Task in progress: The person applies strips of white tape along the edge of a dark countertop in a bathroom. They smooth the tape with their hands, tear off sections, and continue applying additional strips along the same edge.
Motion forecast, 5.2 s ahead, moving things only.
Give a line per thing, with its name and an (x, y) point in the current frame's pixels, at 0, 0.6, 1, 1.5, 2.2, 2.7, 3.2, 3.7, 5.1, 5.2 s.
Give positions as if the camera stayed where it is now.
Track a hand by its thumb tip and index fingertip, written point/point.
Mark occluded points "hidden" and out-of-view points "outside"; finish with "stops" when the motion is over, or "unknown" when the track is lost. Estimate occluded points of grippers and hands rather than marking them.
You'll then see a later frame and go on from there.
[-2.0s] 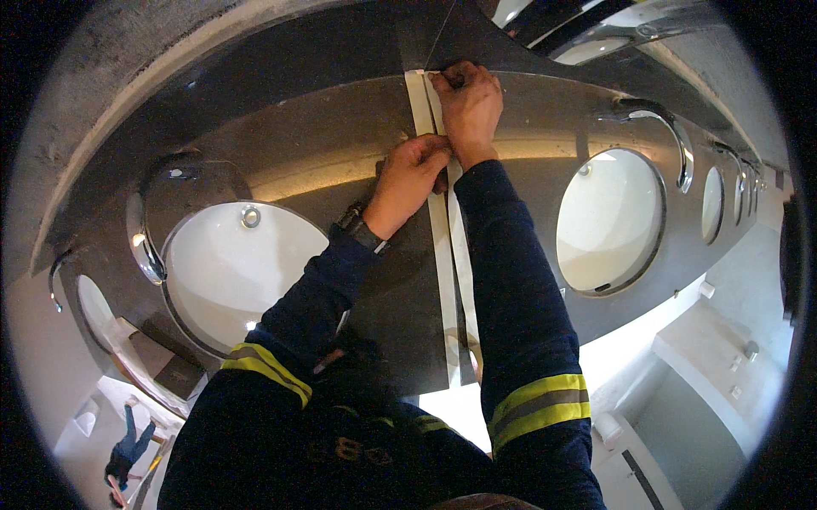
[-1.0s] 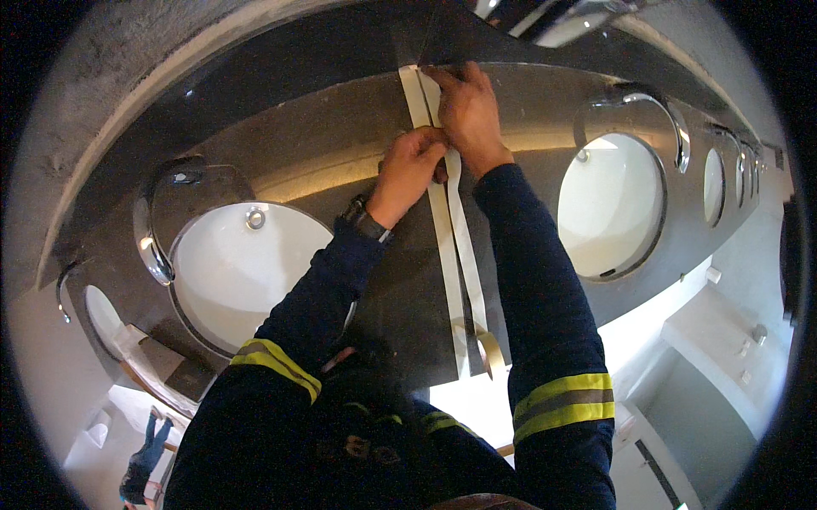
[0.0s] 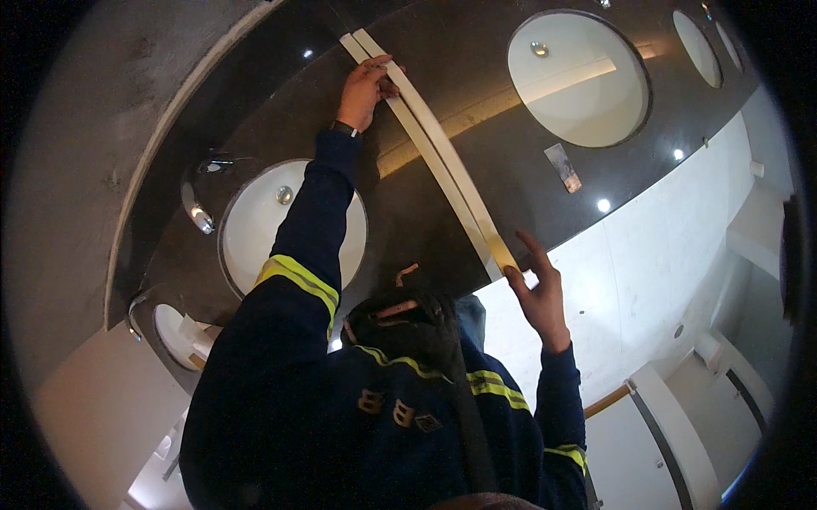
roll of masking tape: (506, 261) (526, 276) (531, 281) (529, 278) (537, 304) (526, 309) (523, 312) (513, 320) (527, 313) (527, 308)
long strip of white tape: (438, 140) (445, 134) (445, 134) (447, 137) (458, 155) (450, 155) (448, 155) (444, 163) (454, 167) (454, 165)
left hand: (380, 68)/(391, 58) (392, 71)/(402, 61) (353, 62)/(359, 41) (364, 69)/(372, 43) (365, 73)/(376, 49) (365, 73)/(379, 50) (367, 74)/(384, 54) (365, 73)/(381, 50) (389, 107)/(401, 78) (389, 104)/(401, 76)
right hand: (505, 271)/(518, 237) (529, 278)/(535, 255) (534, 284)/(542, 261) (530, 281)/(535, 265) (542, 301)/(547, 284) (526, 306)/(531, 293) (522, 308)/(525, 297) (512, 315)/(513, 306) (527, 307)/(526, 302) (527, 304)/(526, 298)

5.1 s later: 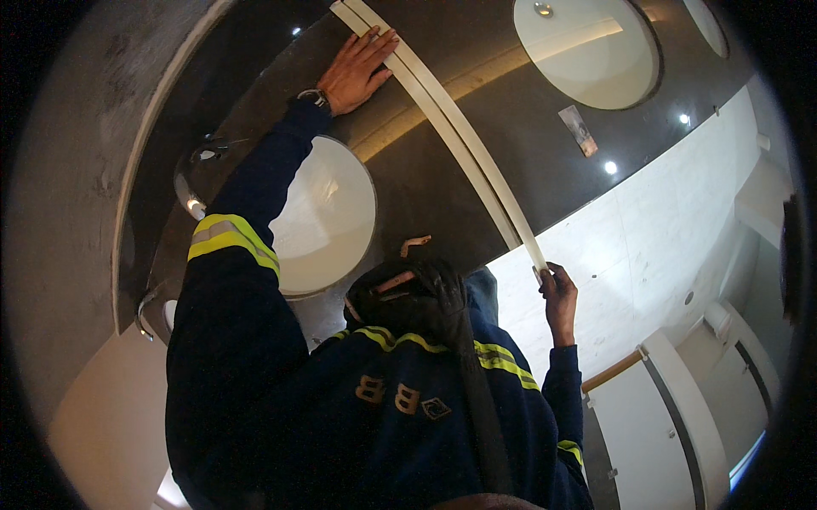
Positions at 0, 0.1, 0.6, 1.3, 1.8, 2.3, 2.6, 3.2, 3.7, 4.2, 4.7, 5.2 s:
roll of masking tape: (545, 277) (545, 271) (544, 268) (540, 268) (541, 267) (539, 266) (538, 265) (534, 264) (531, 261) (528, 258) (524, 254) (523, 250)
long strip of white tape: (462, 127) (463, 125) (463, 125) (458, 124) (460, 126) (461, 129) (457, 125) (446, 111) (451, 124) (457, 131) (472, 158) (507, 226)
left hand: (389, 69)/(398, 38) (388, 66)/(398, 36) (398, 80)/(404, 40) (408, 98)/(418, 56) (403, 96)/(419, 59) (402, 95)/(420, 60) (410, 111)/(422, 64) (396, 82)/(393, 31) (374, 35)/outside (486, 252)/(498, 197) (475, 238)/(504, 212) (506, 223)/(504, 187)
right hand: (544, 271)/(543, 265) (544, 267)/(543, 261) (544, 263)/(543, 258) (539, 262)/(538, 258) (539, 263)/(537, 258) (538, 262)/(536, 258) (536, 262)/(535, 257) (535, 260)/(534, 254) (530, 258)/(530, 252) (527, 254)/(525, 246) (522, 252)/(517, 241) (523, 251)/(515, 235)

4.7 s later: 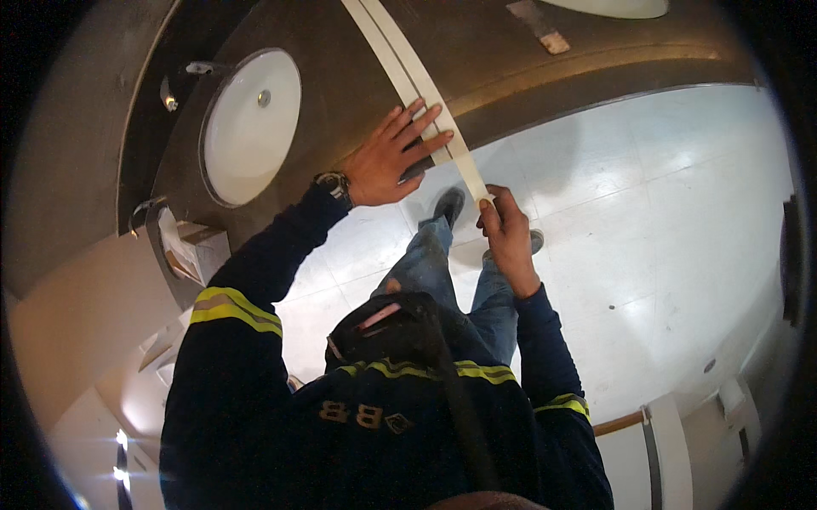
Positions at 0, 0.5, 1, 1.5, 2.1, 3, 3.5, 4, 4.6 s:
roll of masking tape: (488, 208) (486, 201) (491, 220) (497, 201) (491, 183) (492, 183) (496, 184) (493, 193) (488, 177)
long strip of white tape: (415, 70) (453, 149) (461, 158) (483, 150) (478, 143) (476, 146) (483, 158) (482, 168) (478, 156)
left hand: (421, 172)/(452, 133) (439, 133)/(438, 88) (429, 110)/(439, 83) (463, 126)/(462, 93) (477, 132)/(457, 100) (474, 139)/(457, 117) (472, 139)/(471, 126) (462, 136)/(462, 145) (461, 137)/(458, 141)
right hand: (484, 201)/(482, 190) (484, 199)/(477, 180) (504, 229)/(504, 193) (507, 201)/(502, 181) (495, 186)/(492, 175) (498, 185)/(499, 177) (497, 193)/(500, 185) (481, 206)/(490, 195) (493, 183)/(499, 166)

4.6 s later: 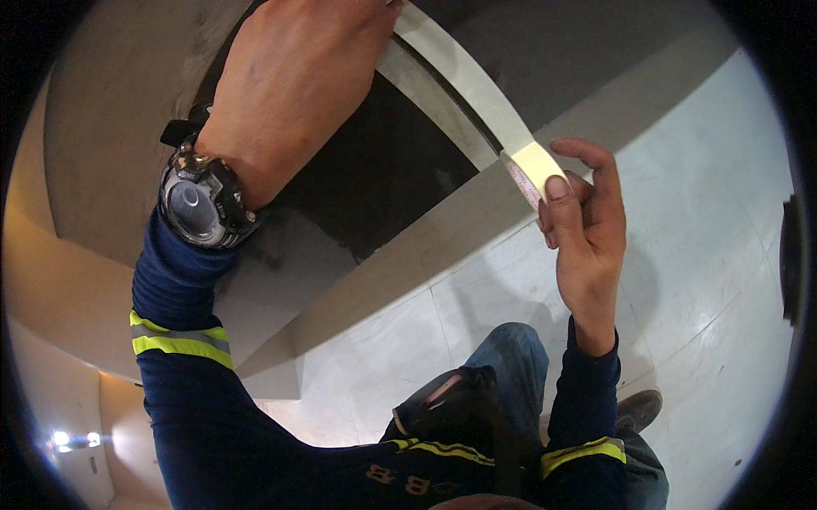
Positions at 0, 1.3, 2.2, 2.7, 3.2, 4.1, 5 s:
roll of masking tape: (536, 178) (526, 191) (533, 190) (534, 195) (533, 194) (527, 188) (523, 179)
long strip of white tape: (460, 70) (436, 72) (429, 79) stops
left hand: (379, 13)/outside (358, 29)/(338, 6) (343, 13)/outside (342, 12)/outside (337, 10)/outside (354, 16)/outside (370, 21)/(350, 2)
right hand: (548, 182)/(555, 155) (523, 181)/(519, 163) (523, 181)/(521, 164) (525, 185)/(525, 163) (522, 180)/(522, 159) (514, 175)/(515, 156) (508, 162)/(506, 155)

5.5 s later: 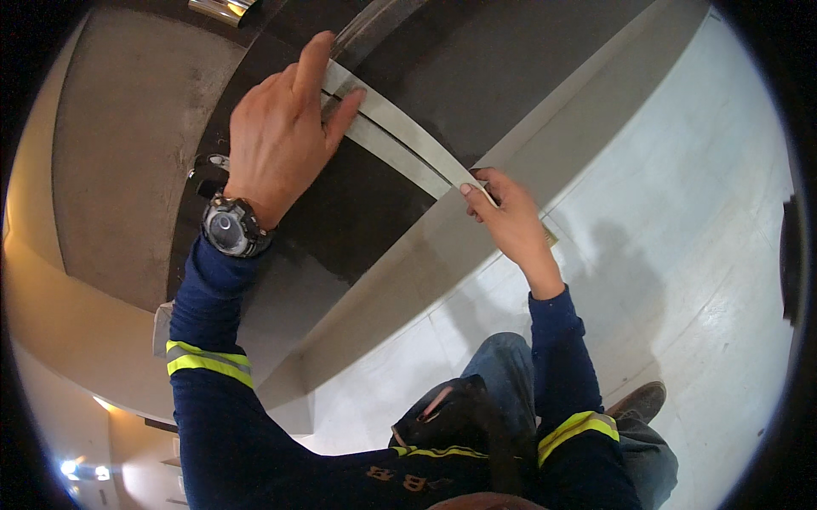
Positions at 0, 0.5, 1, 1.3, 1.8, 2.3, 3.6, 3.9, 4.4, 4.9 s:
roll of masking tape: (483, 196) (481, 215) (478, 207) (472, 206) (466, 215) (469, 238) (549, 183) (588, 215) hidden outside
long strip of white tape: (396, 122) (366, 101) (368, 101) (372, 107) (370, 113) (363, 113) stops
left hand: (352, 93)/(329, 48) (417, 213)/(400, 120) (427, 246)/(454, 177) (418, 217)/(458, 174) (423, 221)/(465, 180) (421, 233)/(453, 196) (350, 152)/(300, 97) (369, 187)/(333, 126) unknown
right hand: (465, 186)/(469, 182) (467, 192)/(472, 181) (465, 191)/(464, 176) (463, 177)/(456, 181) (467, 180)/(453, 186) (468, 209)/(458, 212) (541, 162)/(536, 159) (578, 186)/(566, 186) unknown

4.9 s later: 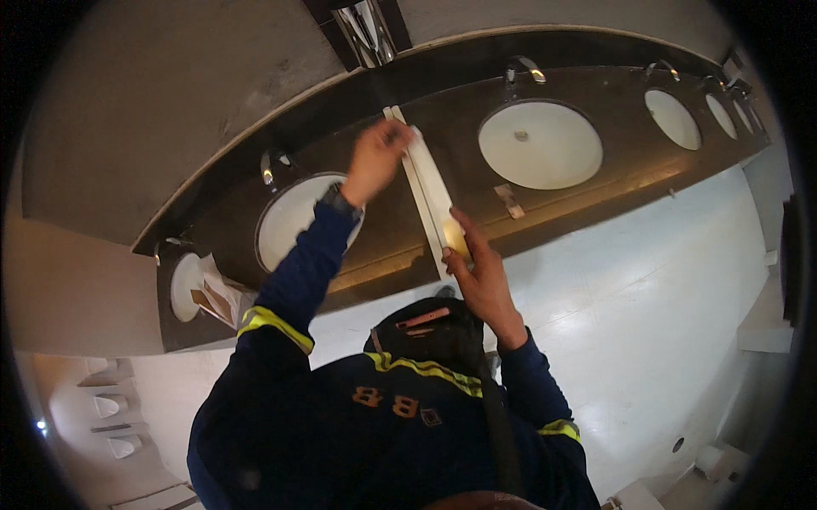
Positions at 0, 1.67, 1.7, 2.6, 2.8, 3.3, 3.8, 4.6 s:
roll of masking tape: (456, 238) (416, 206) (416, 206) (446, 219) (442, 212) (497, 167) stops
short strip of white tape: (431, 178) (372, 156) (369, 156) (390, 133) (378, 121) (360, 111) (458, 225) (398, 191)
left hand: (409, 137)/(407, 138) (346, 107)/(348, 98) (340, 107)/(341, 98) (353, 88)/(353, 88) (330, 71)/(333, 68) (250, 90)/(252, 88) (482, 171)/(488, 144) (357, 121)/(380, 120)
right hand: (447, 251)/(455, 213) (410, 216)/(418, 195) (409, 215)/(417, 195) (439, 218)/(452, 204) (437, 215)/(447, 190) (487, 169)/(487, 166) (517, 160)/(516, 151) (493, 177)/(492, 169)

